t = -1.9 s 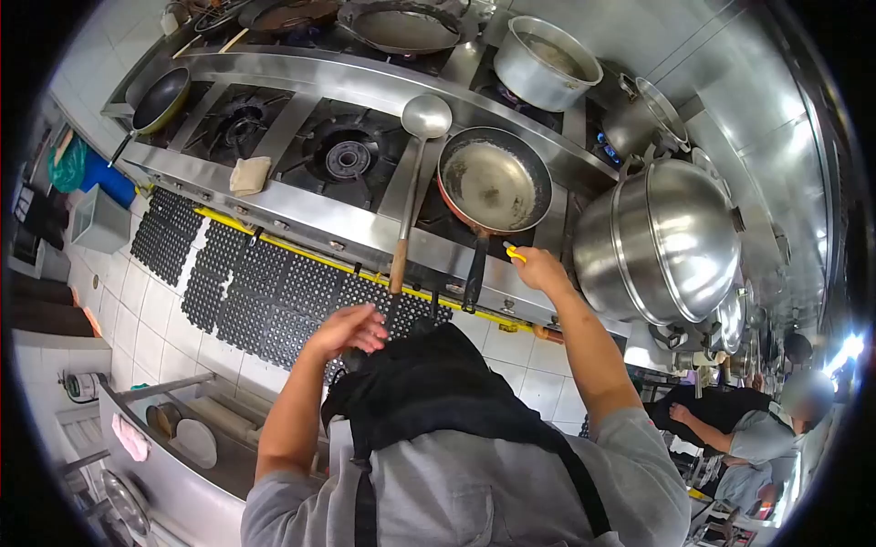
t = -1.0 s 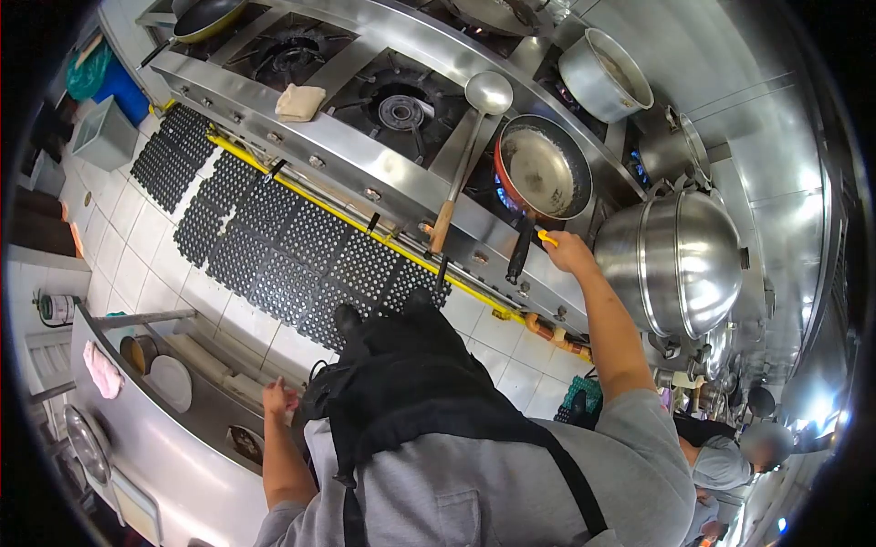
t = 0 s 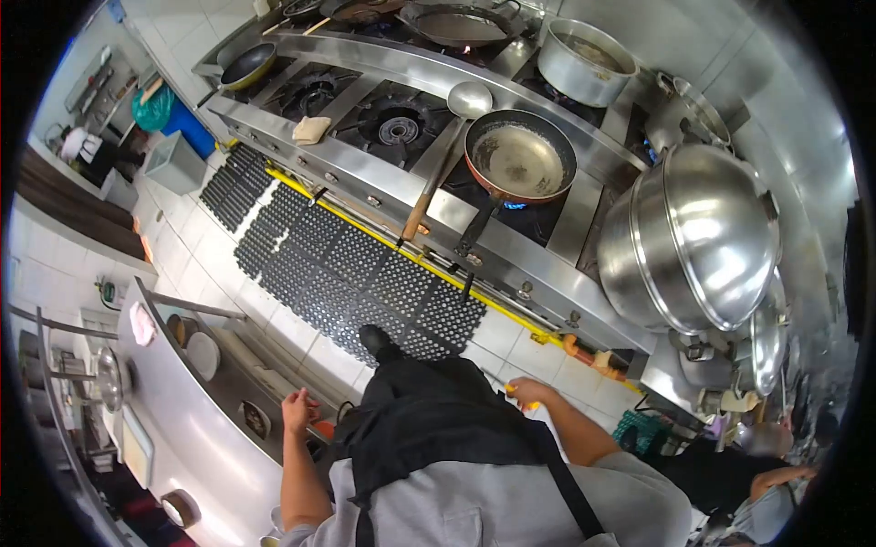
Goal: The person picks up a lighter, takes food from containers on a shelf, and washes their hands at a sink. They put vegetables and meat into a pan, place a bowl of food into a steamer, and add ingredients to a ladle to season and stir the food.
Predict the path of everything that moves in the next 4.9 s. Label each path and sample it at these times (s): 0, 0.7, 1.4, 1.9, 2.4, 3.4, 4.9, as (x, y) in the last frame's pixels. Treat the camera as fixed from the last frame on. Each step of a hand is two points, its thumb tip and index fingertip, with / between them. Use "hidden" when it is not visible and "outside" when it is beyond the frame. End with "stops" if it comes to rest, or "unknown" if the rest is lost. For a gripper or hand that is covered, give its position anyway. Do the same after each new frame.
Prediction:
yellow-handled utility lighter: (523, 399) (492, 341) (410, 322) (444, 352) (288, 330) hidden hidden
left hand: (304, 387)/(308, 395) (243, 440)/(230, 446) (241, 442)/(232, 449) (240, 434)/(230, 441) (293, 340)/(300, 350) unknown
right hand: (507, 396)/(510, 398) (485, 359)/(462, 333) (386, 365)/(397, 335) (426, 360)/(439, 364) (301, 338)/(301, 328) (246, 337)/(245, 337) unknown

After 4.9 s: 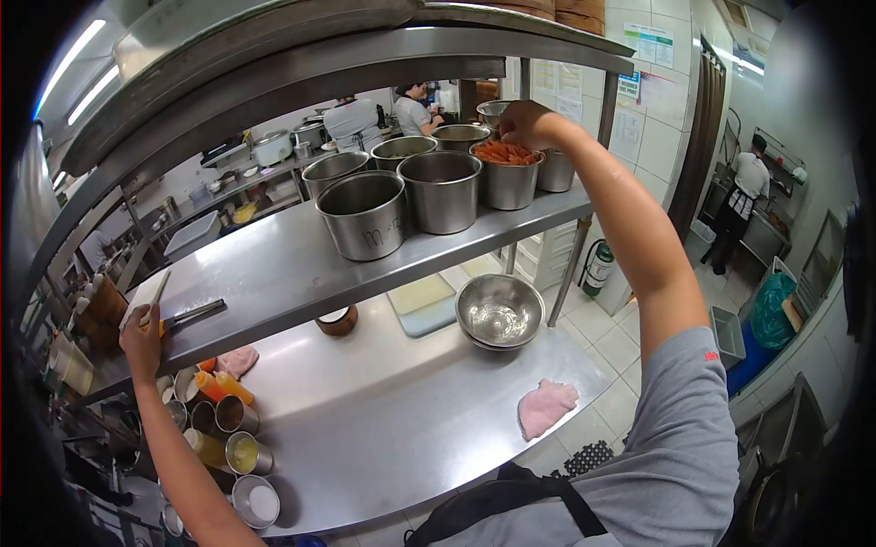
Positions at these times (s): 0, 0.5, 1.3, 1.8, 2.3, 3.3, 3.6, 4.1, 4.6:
small bunch of carrot sticks: hidden hidden hidden hidden hidden hidden (498, 141) (493, 424) (494, 474)
left hand: (154, 306)/(146, 307) (150, 304)/(146, 309) (156, 305)/(154, 306) (156, 307)/(152, 306) (151, 303)/(149, 305) (152, 305)/(150, 308) (152, 304)/(150, 306) (155, 314)/(144, 294) (442, 476)/(445, 472)
right hand: (505, 142)/(504, 134) (527, 109)/(521, 104) outside (299, 419)/(284, 377) (503, 144)/(496, 136) (494, 139)/(488, 137) (492, 125)/(490, 122) (504, 405)/(502, 399) (490, 467)/(486, 464)

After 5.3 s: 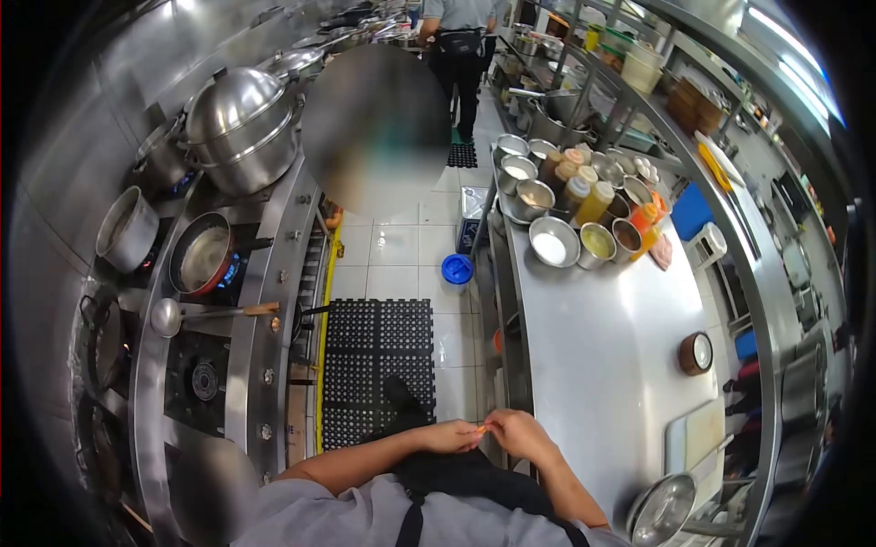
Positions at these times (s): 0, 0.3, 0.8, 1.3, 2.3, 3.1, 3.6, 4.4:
small bunch of carrot sticks: (482, 428) (471, 390) (392, 311) (332, 271) (336, 251) (341, 343) (373, 339) (383, 328)
left hand: (482, 432)/(475, 445) (468, 392)/(463, 400) (394, 314)/(395, 327) (334, 278)/(340, 282) (338, 258)/(341, 255) (349, 344)/(346, 340) (368, 341)/(373, 340) (385, 331)/(380, 327)
right hand: (492, 426)/(491, 420) (472, 387)/(475, 386) (392, 308)/(392, 305) (329, 260)/(330, 262) (334, 241)/(335, 245) (342, 332)/(344, 332) (372, 330)/(376, 331) (389, 321)/(392, 326)

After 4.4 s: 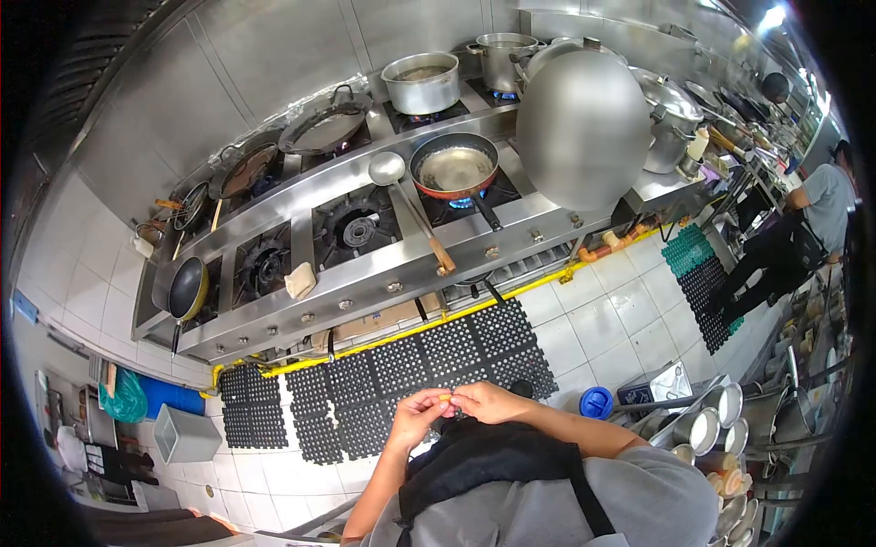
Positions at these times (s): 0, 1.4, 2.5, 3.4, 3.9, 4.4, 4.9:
small bunch of carrot sticks: (446, 398) (448, 402) (447, 399) (441, 393) (463, 424) (464, 399) (462, 402)
left hand: (444, 400)/(448, 393) (439, 399)/(443, 398) (441, 398)/(444, 396) (445, 397)/(449, 402) (466, 415)/(467, 414) stops
right hand: (452, 403)/(452, 405) (459, 401)/(454, 403) (457, 401)/(457, 403) (452, 412)/(456, 419) (459, 407)/(457, 403) (468, 388)/(466, 386) (463, 394)/(462, 386)

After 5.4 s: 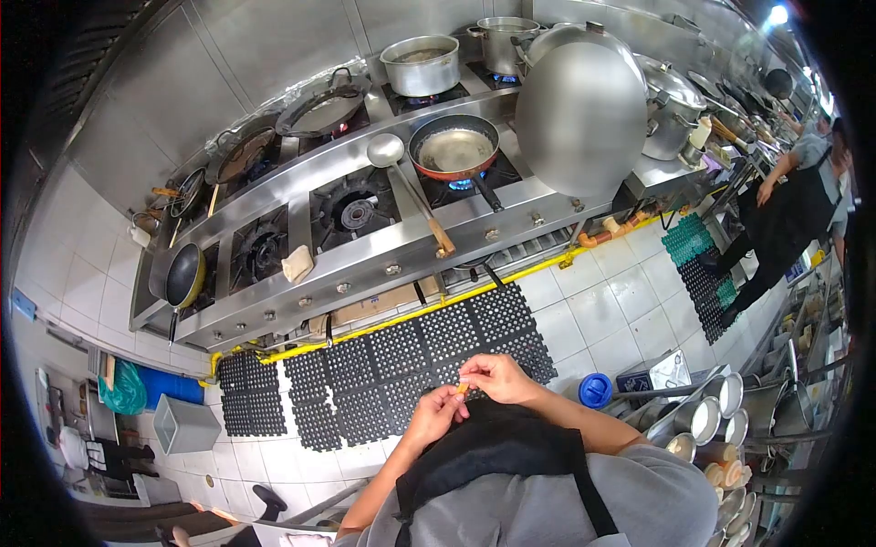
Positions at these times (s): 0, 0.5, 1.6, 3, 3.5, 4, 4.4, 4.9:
small bunch of carrot sticks: (463, 388) (460, 387) (415, 369) hidden (445, 385) (444, 394) stops
left hand: (461, 394)/(468, 400) (456, 399)/(461, 405) (408, 381)/(414, 391) (452, 531)/(435, 525) (443, 390)/(448, 394) (449, 399)/(453, 403) stops
right hand: (466, 379)/(463, 375) (463, 389)/(457, 382) (476, 384)/(473, 386) (457, 417)/(458, 413) (461, 388)/(455, 366) (452, 395)/(450, 395) stops

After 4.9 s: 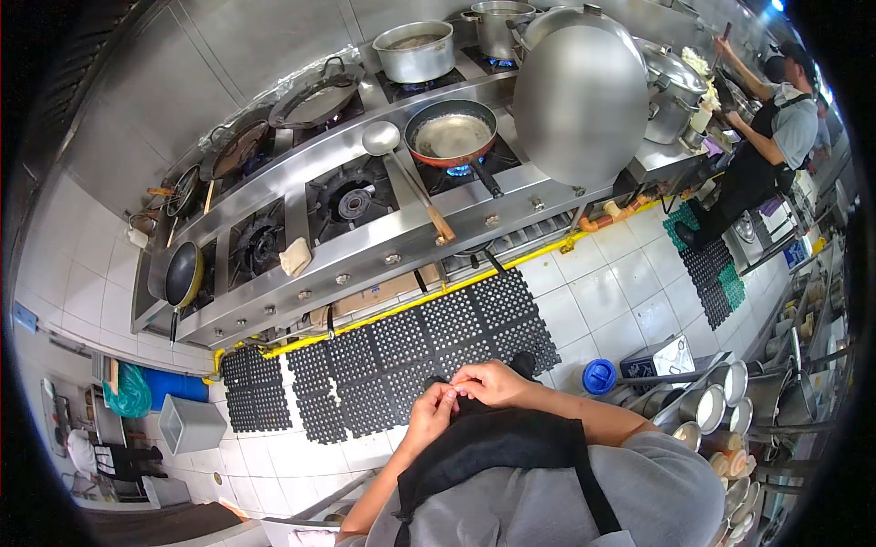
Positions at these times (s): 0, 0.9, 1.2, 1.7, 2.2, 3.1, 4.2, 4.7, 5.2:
small bunch of carrot sticks: (452, 387) (454, 387) (454, 387) (456, 382) (340, 478) hidden hidden hidden hidden
left hand: (453, 392)/(458, 396) (453, 393)/(458, 392) (454, 394)/(458, 393) (452, 387)/(457, 387) (329, 457)/(332, 442) outside outside outside outside
right hand: (459, 387)/(456, 384) (460, 385)/(462, 383) (460, 386)/(464, 384) (458, 383)/(464, 385) (453, 393)/(464, 402) (452, 395)/(462, 402) (457, 398)/(467, 404) stops

